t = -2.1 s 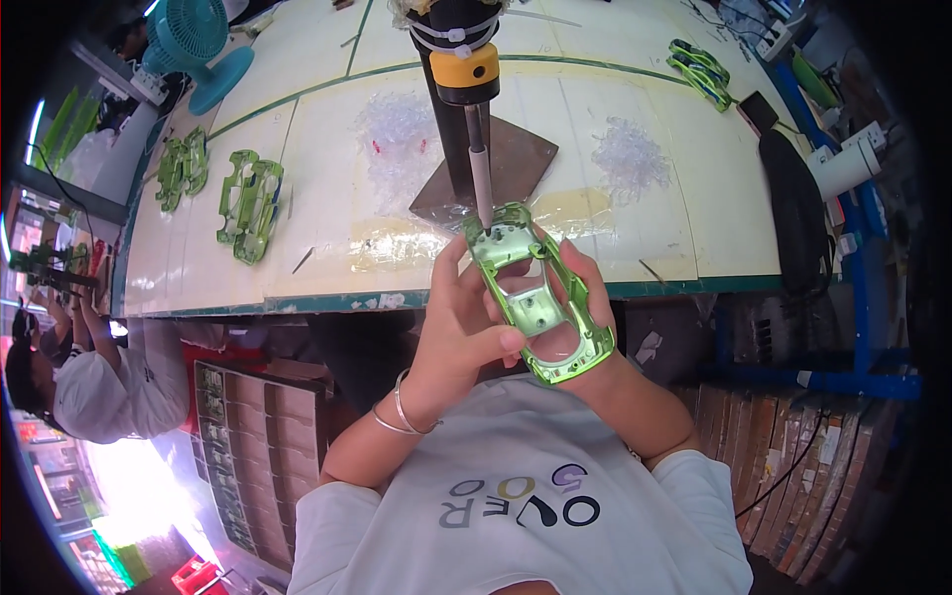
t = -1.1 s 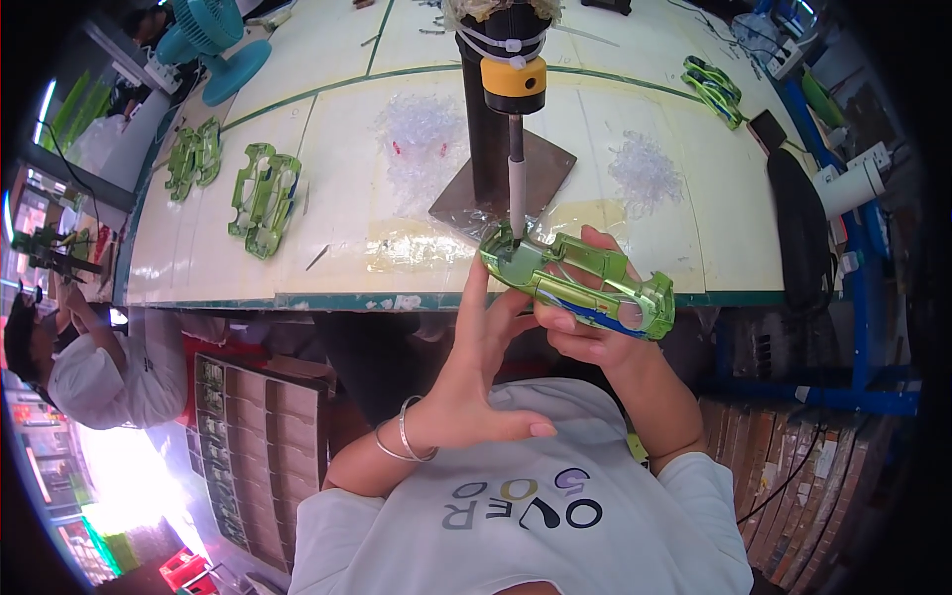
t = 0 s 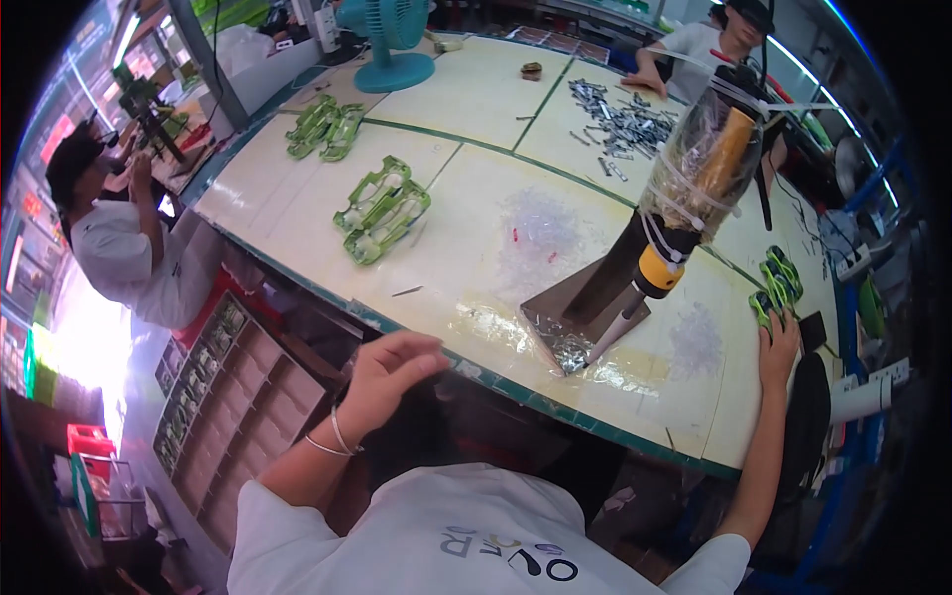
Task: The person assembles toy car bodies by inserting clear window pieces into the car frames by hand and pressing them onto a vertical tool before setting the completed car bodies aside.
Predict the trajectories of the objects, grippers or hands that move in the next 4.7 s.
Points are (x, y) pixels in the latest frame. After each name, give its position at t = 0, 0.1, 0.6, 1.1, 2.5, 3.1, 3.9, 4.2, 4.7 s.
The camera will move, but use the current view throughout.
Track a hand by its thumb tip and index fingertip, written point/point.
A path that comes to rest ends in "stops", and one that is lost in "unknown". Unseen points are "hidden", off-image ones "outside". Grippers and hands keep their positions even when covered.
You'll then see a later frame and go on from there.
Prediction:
green toy car body: (768, 308) (762, 292) (776, 268) hidden hidden hidden hidden hidden hidden
green toy car body: (390, 225) (390, 225) (389, 229) (485, 447) (515, 519) (524, 526) (528, 489) (536, 477) (541, 468)
left hand: (428, 362)/(435, 344) (383, 318)/(386, 306) (352, 277)/(361, 265) (446, 425)/(449, 426) (485, 263)/(485, 258) (478, 260)/(476, 259) (476, 289)/(475, 285) (473, 298)/(469, 292) (486, 305)/(489, 299)
right hand: (765, 329)/(774, 309) (767, 315)/(774, 296) (775, 313)/(788, 293) (490, 495)/(529, 446) (480, 539)/(517, 483) (485, 544)/(522, 488) (491, 512)/(524, 459) (503, 500)/(538, 452) (508, 494)/(545, 445)

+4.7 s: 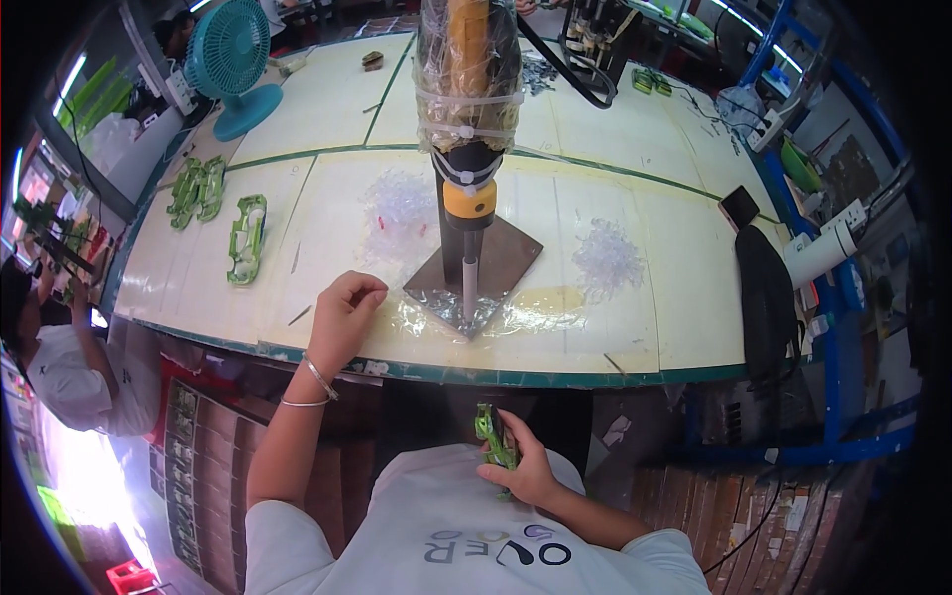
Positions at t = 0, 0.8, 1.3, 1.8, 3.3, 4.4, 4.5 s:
green toy car body: (495, 437) hidden hidden (502, 428) (478, 425) (490, 477) (494, 476)
left hand: (381, 298)/(382, 292) (386, 293)/(374, 291) (381, 319)/(381, 311) (379, 338)/(382, 335) (454, 438)/(457, 412) (441, 463)/(460, 442) (447, 466)/(465, 445)

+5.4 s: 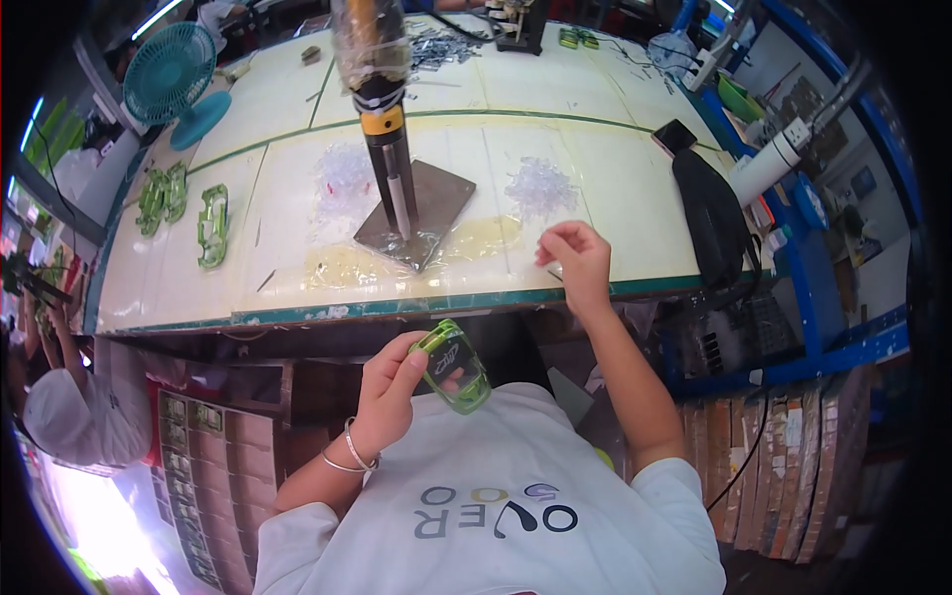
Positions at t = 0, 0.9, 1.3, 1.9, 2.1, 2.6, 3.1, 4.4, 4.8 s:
green toy car body: (452, 366) (434, 341) (426, 338) (436, 374) (455, 344) (444, 291) (441, 289) (455, 280) (449, 273)
left hand: (418, 350)/(440, 335) (430, 357)/(443, 343) (431, 361)/(439, 344) (447, 372)/(444, 324) (444, 362)/(445, 300) (448, 322)/(428, 242) (445, 325)/(426, 240) (467, 339)/(417, 257) (465, 371)/(397, 263)
right hand: (545, 238)/(542, 237) (473, 342)/(472, 336) (459, 354)/(459, 318) (468, 400)/(460, 332) (500, 308)/(449, 302) (485, 249)/(424, 256) (488, 243)/(417, 253) (506, 241)/(447, 257) (489, 235)/(430, 262)

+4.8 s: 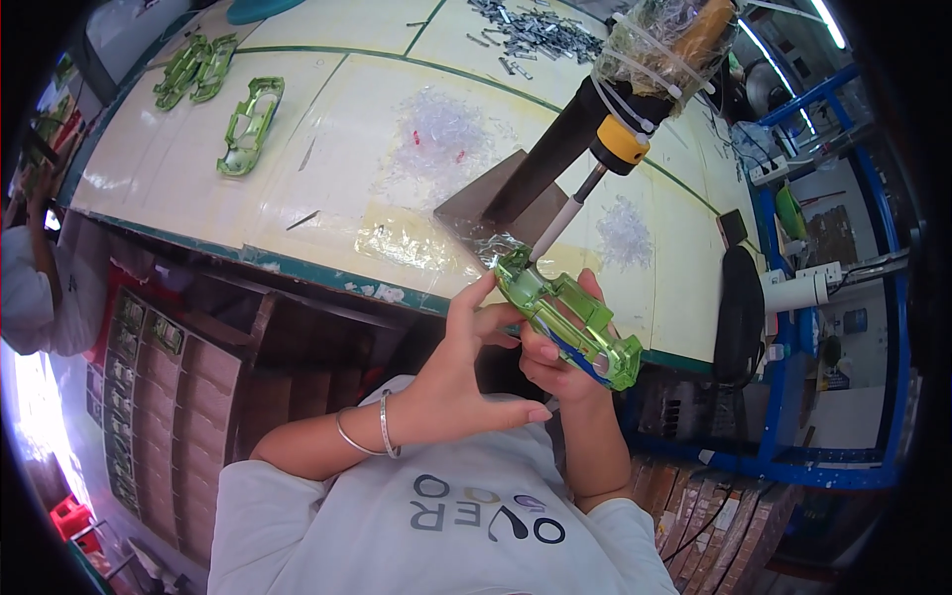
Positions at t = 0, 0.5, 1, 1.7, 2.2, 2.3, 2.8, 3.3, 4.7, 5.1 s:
green toy car body: (568, 320) (573, 319) (573, 319) (646, 302) (685, 203) stops
green toy car body: (250, 126) (250, 126) (250, 126) (250, 126) (254, 125) (251, 142) (455, 369) (482, 376) (508, 364) (525, 363)
left hand: (539, 418)/(495, 274) (541, 429)/(496, 274) (541, 432)/(496, 272) (363, 257)/(353, 219) (255, 179)/(251, 173) (251, 180)/(245, 185) (417, 285)/(413, 299) (367, 190)/(373, 188) (357, 248)/(353, 241) (407, 315)/(416, 299)
right hand: (585, 274)/(531, 287) (586, 278)/(540, 283) (585, 276)/(537, 285) (674, 299)/(648, 279) (691, 214)/(711, 217) (679, 228)/(696, 223) (440, 401)/(474, 332) (455, 407)/(494, 339) (471, 402)/(515, 334) (485, 401)/(528, 333)

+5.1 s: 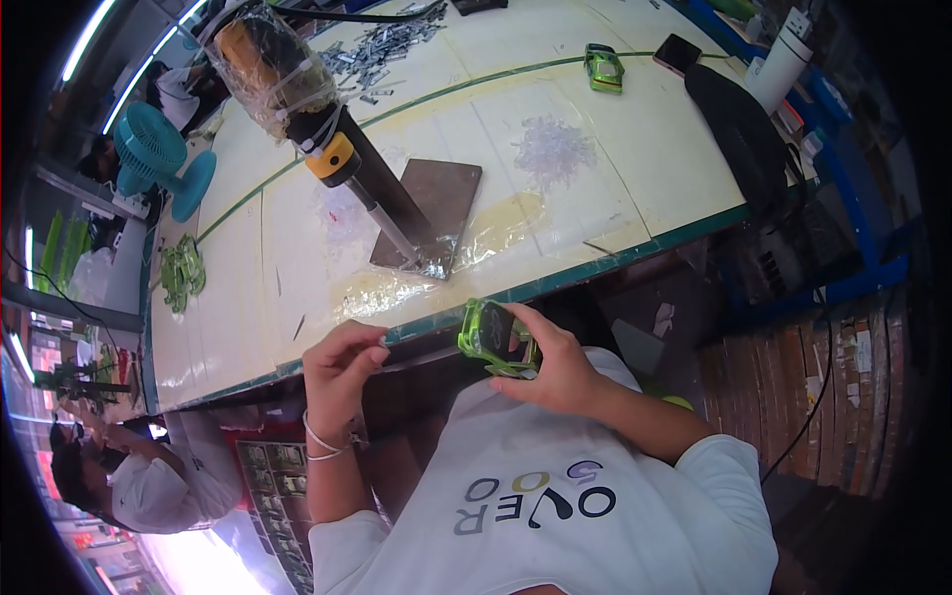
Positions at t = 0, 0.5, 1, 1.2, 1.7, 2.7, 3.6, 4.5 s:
green toy car body: (500, 339) (493, 356) (490, 358) (478, 346) (492, 395) (494, 371) (464, 362) (458, 327)
left hand: (388, 354)/(386, 339) (475, 386)/(462, 355) (461, 389)/(457, 361) (438, 358)/(435, 329) (436, 368)/(453, 349) (472, 368)/(481, 342) (451, 371)/(447, 339) (464, 374)/(437, 286)
right hand: (496, 387)/(501, 307) (500, 392)/(498, 317) (500, 391)/(494, 326) (492, 375)/(487, 316) (570, 186)/(582, 183) (523, 352)/(525, 347) (480, 398)/(478, 338) (478, 287)/(449, 267)

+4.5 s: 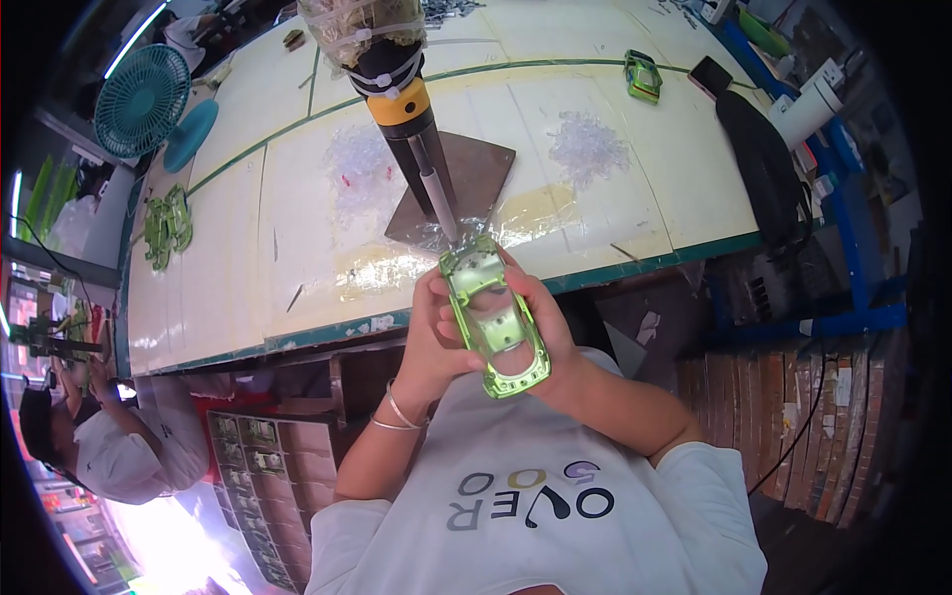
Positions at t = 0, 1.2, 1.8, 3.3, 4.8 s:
green toy car body: (494, 317) (508, 300) (508, 296) (639, 204) outside
green toy car body: (178, 220) (178, 220) (178, 220) (178, 220) (278, 335)
left hand: (488, 366)/(454, 268) (479, 329)/(459, 245) (503, 342)/(437, 255) (455, 366)/(427, 310) (271, 334)/(271, 336)
right hand: (507, 276)/(473, 249) (541, 243)/(477, 240) (527, 242)/(475, 242) (652, 190)/(625, 174) (511, 383)/(490, 356)

